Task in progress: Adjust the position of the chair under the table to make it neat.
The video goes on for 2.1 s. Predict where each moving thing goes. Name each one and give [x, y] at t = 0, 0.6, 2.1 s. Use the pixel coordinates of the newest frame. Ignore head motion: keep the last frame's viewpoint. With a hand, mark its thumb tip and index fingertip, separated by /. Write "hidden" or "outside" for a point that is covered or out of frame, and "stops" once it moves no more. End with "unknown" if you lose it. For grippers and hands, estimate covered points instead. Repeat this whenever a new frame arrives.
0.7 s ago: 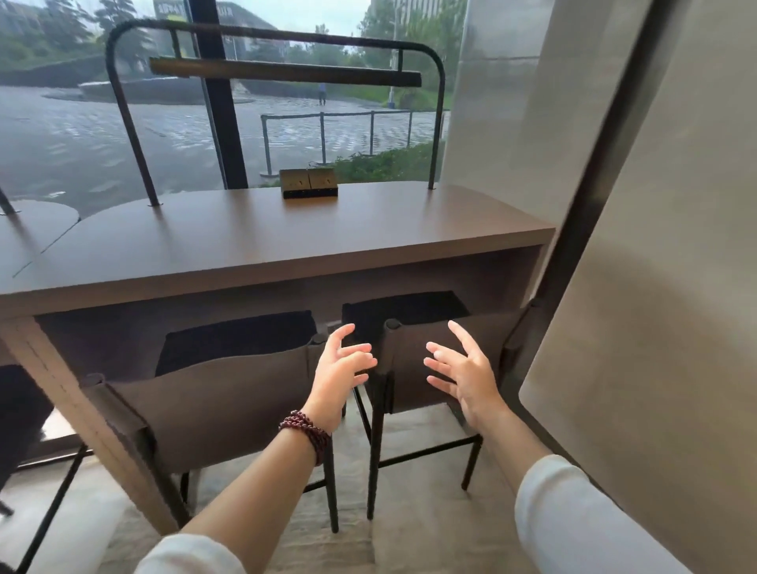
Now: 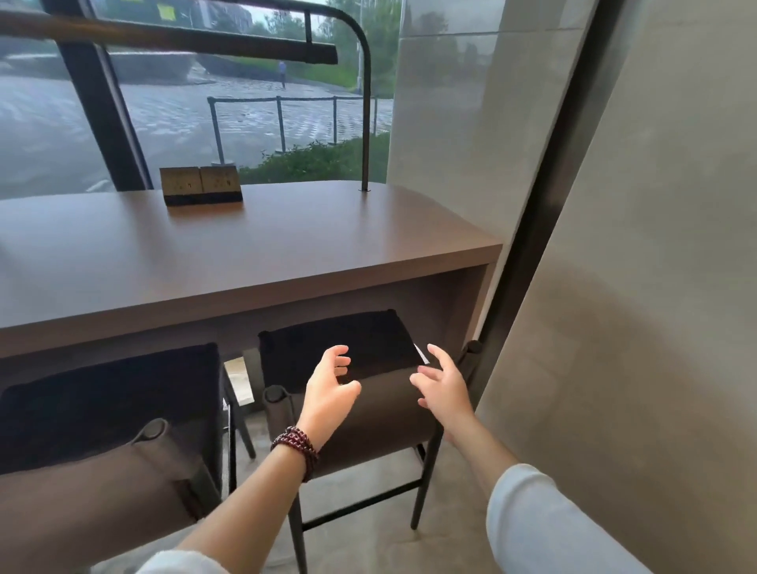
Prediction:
left hand: [356, 385]/[349, 347] [321, 392]/[318, 390] [328, 383]/[326, 377]
right hand: [412, 372]/[426, 343] [445, 396]/[430, 382] [427, 344]/[422, 348]

